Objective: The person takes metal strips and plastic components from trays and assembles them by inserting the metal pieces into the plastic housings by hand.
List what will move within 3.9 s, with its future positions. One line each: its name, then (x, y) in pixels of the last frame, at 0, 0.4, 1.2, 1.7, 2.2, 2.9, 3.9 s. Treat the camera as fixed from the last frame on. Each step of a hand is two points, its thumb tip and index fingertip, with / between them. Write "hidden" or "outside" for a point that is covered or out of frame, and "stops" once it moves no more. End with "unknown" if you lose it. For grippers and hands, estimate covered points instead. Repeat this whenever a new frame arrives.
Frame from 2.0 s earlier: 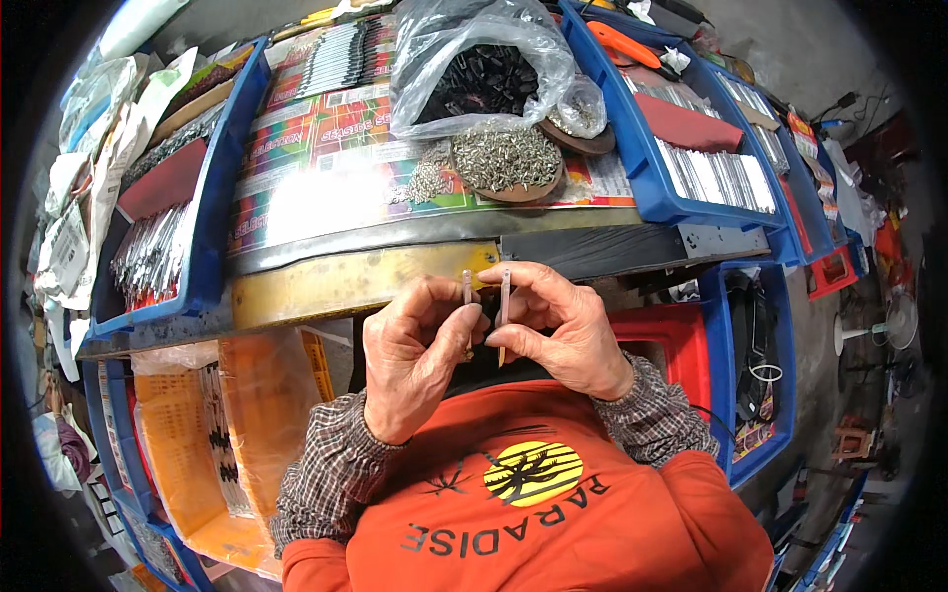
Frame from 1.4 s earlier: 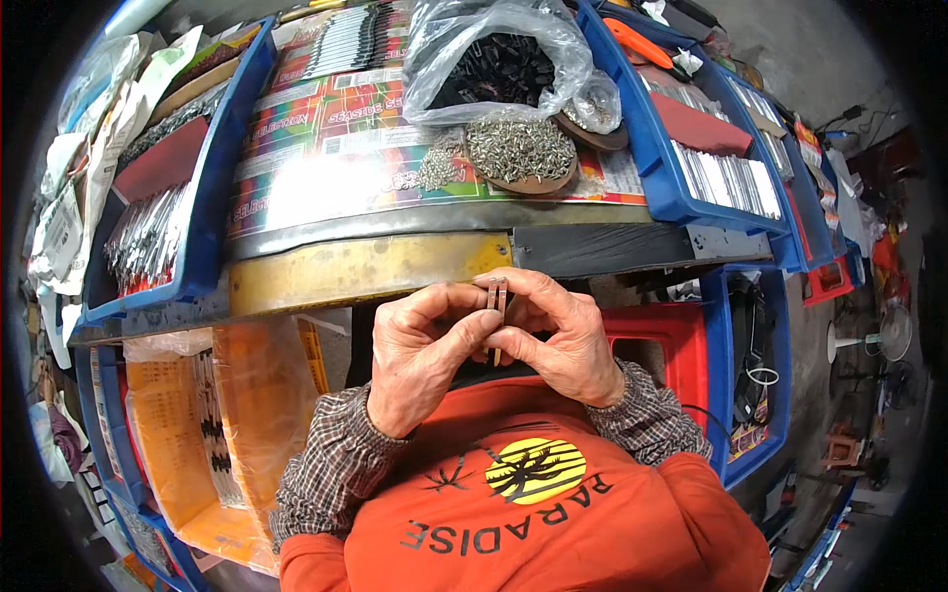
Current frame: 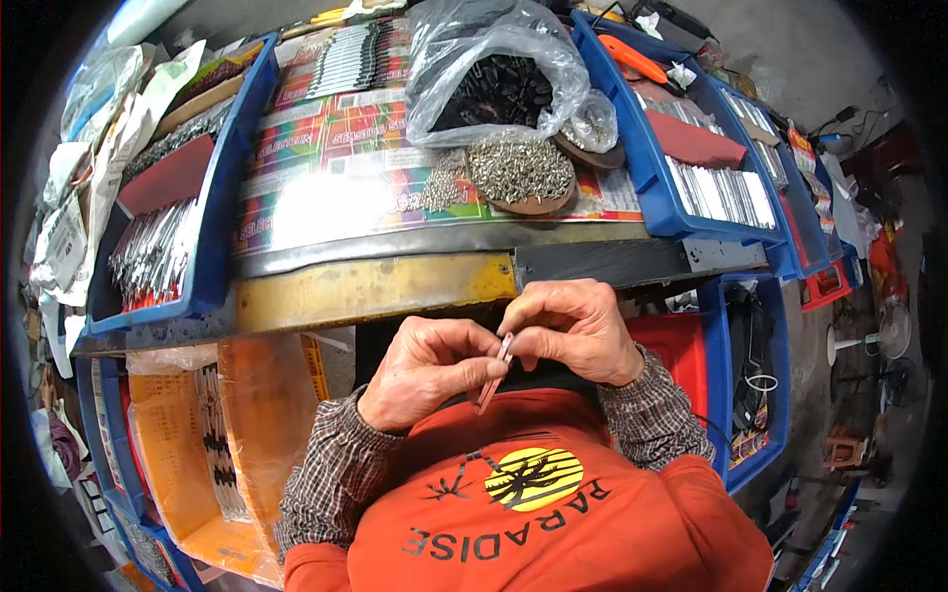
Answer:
thin silver metal strip: (490, 373) (499, 317) (461, 302) (445, 298) (443, 298) (457, 312) (485, 350)
thin silver metal strip: (496, 376) (503, 320) (464, 307) (448, 302) (446, 302) (460, 316) (486, 353)
black plastic housing: hidden hidden hidden hidden hidden (511, 261) (505, 337)
left hand: (498, 363)/(505, 361) (503, 330)/(501, 314) (462, 312)/(459, 297) (444, 311)/(440, 293) (443, 310)/(440, 294) (455, 326)/(452, 306) (481, 357)/(483, 342)
right hand: (510, 340)/(497, 314) (517, 304)/(511, 288) (524, 132)/(529, 129) (511, 107)/(529, 98) (515, 109)/(522, 93) (512, 270)/(509, 246) (509, 325)/(499, 322)

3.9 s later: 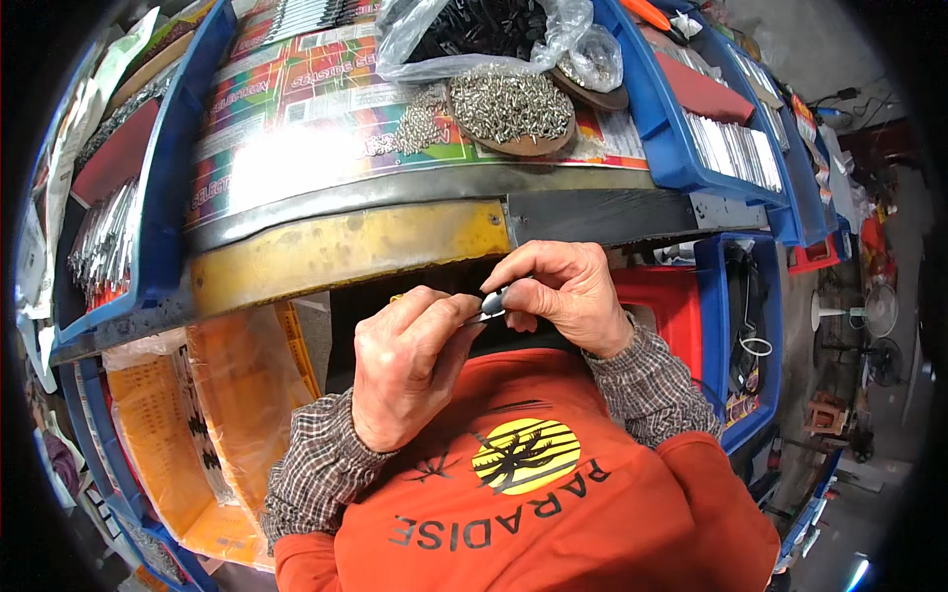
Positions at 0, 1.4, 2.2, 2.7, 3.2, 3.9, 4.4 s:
thin silver metal strip: (474, 317) (481, 360) hidden hidden hidden hidden hidden
thin silver metal strip: (476, 320) (483, 362) hidden hidden hidden hidden hidden
black plastic housing: (496, 302) (501, 351) (502, 356) (499, 349) (492, 309) (450, 285) (457, 290)
left hand: (469, 324)/(471, 309) (480, 367)/(477, 351) (481, 370)/(480, 354) (478, 362)/(478, 346) (468, 327)/(466, 310) (427, 303)/(421, 286) (433, 311)/(429, 291)
right hand: (501, 287)/(489, 283) (498, 362)/(493, 339) (499, 362)/(494, 346) (495, 357)/(491, 339) (516, 311)/(514, 276) (533, 169)/(539, 137) (537, 163)/(542, 152)

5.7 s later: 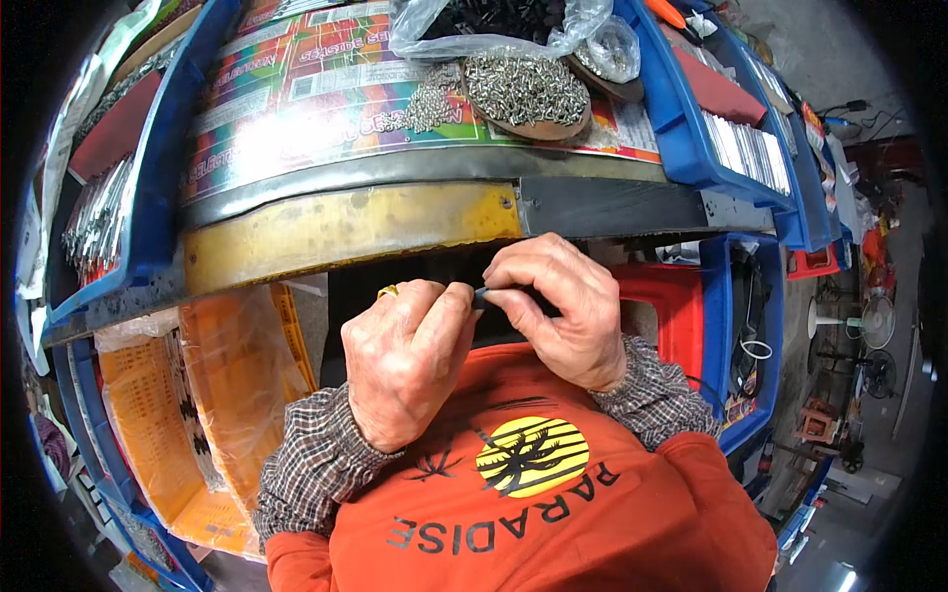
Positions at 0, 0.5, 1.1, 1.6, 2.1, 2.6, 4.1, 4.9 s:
black plastic housing: (480, 297) (482, 296) (484, 295) (499, 284) (489, 270) (478, 255) (490, 284) (489, 288)
left hand: (464, 316)/(464, 296) (466, 312)/(466, 293) (461, 311)/(469, 288) (471, 303)/(479, 281) (478, 295)/(490, 270) (449, 276)/(451, 256) (463, 303)/(463, 283) (472, 307)/(472, 289)
right hand: (494, 291)/(499, 278) (494, 298)/(500, 277) (491, 297)/(497, 276) (498, 278)/(483, 285) (502, 270)/(492, 280) (561, 160)/(569, 127) (512, 264)/(524, 247) (503, 298)/(510, 279)

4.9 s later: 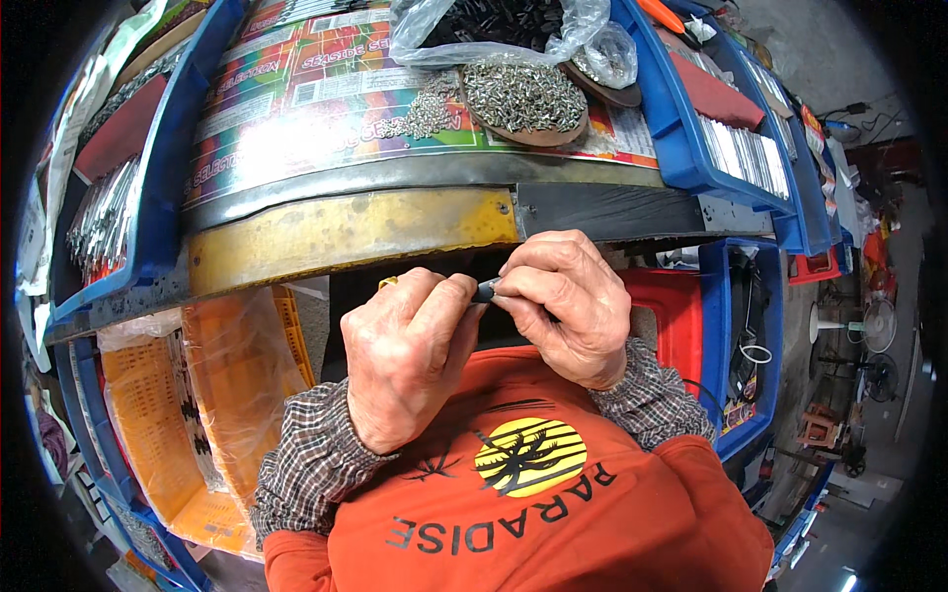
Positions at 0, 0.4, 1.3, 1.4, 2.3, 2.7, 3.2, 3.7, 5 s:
black plastic housing: (486, 290) (484, 287) (483, 283) (484, 282) (490, 290) (488, 288) (485, 289) (457, 234) (342, 23)
tiny silver rivet: (493, 287) (489, 284) (488, 279) (489, 279) (492, 290) (483, 275) (470, 256) (457, 237) hidden
left hand: (470, 309)/(469, 290) (464, 306)/(468, 284) (469, 299)/(470, 282) (469, 300)/(470, 281) (467, 306)/(471, 288) (465, 306)/(471, 288) (468, 304)/(473, 284) (426, 252)/(424, 236) (311, 32)/(321, 19)
right hand: (500, 300)/(506, 281) (504, 311)/(495, 286) (494, 297)/(498, 274) (493, 295)/(498, 269) (505, 279)/(478, 273) (494, 277)/(475, 276) (486, 272)/(479, 274) (530, 255)/(526, 226) (519, 219)/(523, 199)

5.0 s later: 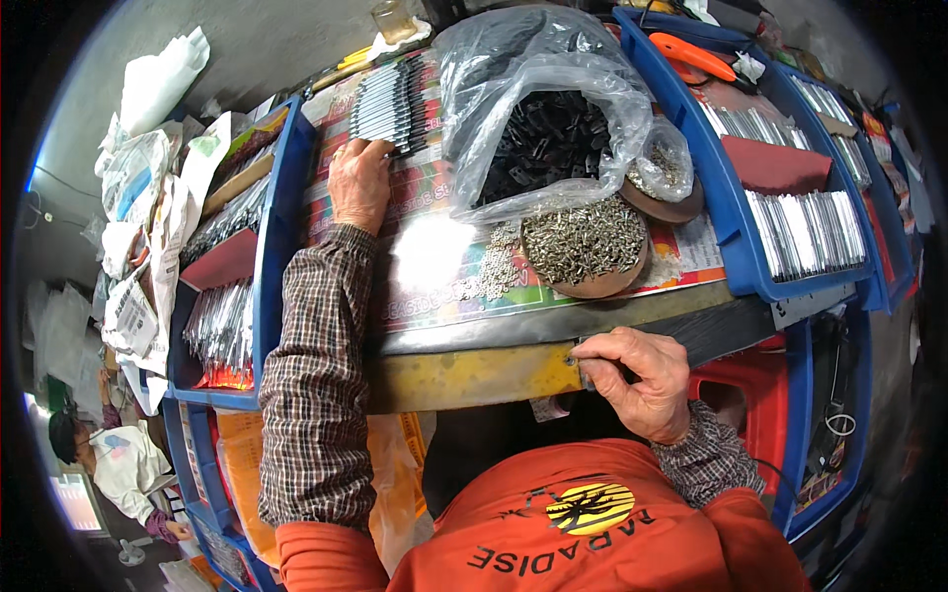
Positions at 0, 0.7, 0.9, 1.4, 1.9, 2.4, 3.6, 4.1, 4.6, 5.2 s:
thin silver metal strip: hidden (262, 260) (183, 298) (193, 286) (227, 277) (216, 268) (269, 300) (520, 415) (554, 448) (552, 447)
thin silver metal strip: hidden hidden hidden hidden hidden hidden (812, 195) (701, 381) (571, 445) (563, 448)
left hand: (382, 160)/(387, 146) (301, 282)/(306, 273) (237, 278)/(238, 272) (233, 291)/(232, 288) (223, 288)/(216, 277) (210, 281)/(206, 274) (288, 330)/(285, 311) (515, 436)/(515, 430) (553, 456)/(558, 440) (548, 450)/(557, 433)
right hand: (580, 365)/(581, 350) (601, 338)/(596, 329) (601, 331)/(598, 324) (606, 331)/(601, 324) (731, 310)/(732, 296) (800, 202)/(792, 193) (806, 206)/(810, 200) (673, 405)/(695, 389) (551, 465)/(551, 402) (547, 467)/(543, 407)

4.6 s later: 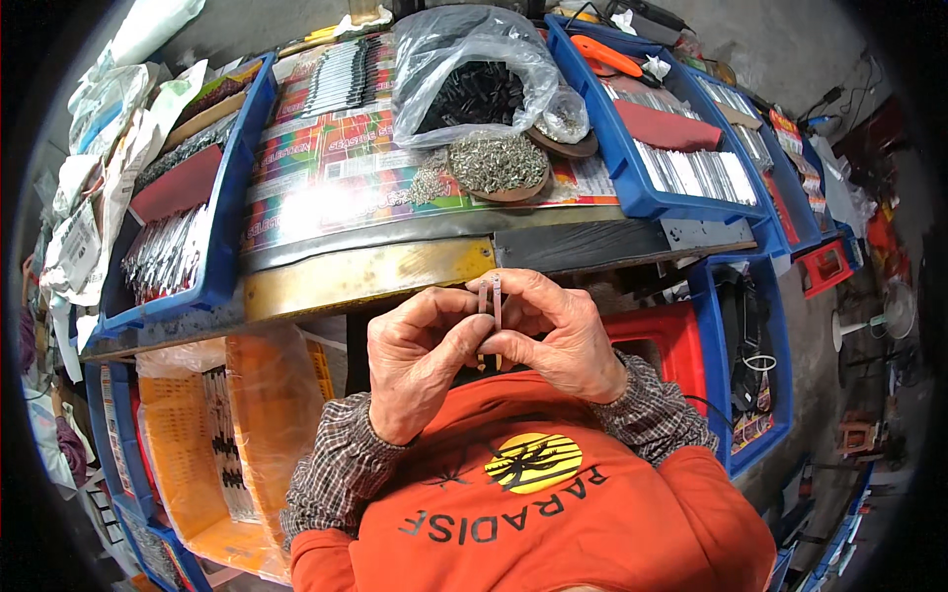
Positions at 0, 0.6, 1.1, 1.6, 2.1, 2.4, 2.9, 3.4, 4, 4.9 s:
thin silver metal strip: (483, 315) (481, 317) (475, 312) (469, 336) (462, 276) (447, 268) (437, 268) (433, 267) (448, 302) (470, 335)
thin silver metal strip: (498, 315) (490, 321) (484, 313) (475, 338) (467, 279) (450, 272) (440, 272) (435, 270) (450, 307) (473, 337)
black plastic housing: hidden hidden hidden hidden hidden hidden hidden (470, 117) (480, 280) (486, 322)
left hand: (482, 323)/(486, 308) (477, 318)/(484, 305) (471, 313)/(481, 303) (473, 328)/(479, 325) (472, 289)/(461, 270) (452, 278)/(445, 262) (435, 280)/(433, 263) (431, 278)/(428, 264) (445, 314)/(445, 296) (466, 343)/(469, 325)
right hand: (481, 340)/(476, 273) (477, 346)/(470, 280) (471, 340)/(462, 276) (483, 311)/(468, 278) (476, 271)/(473, 256) (471, 235)/(470, 225) (485, 109)/(477, 103) (476, 123)/(477, 106) (492, 275)/(480, 265) (493, 305)/(481, 306)

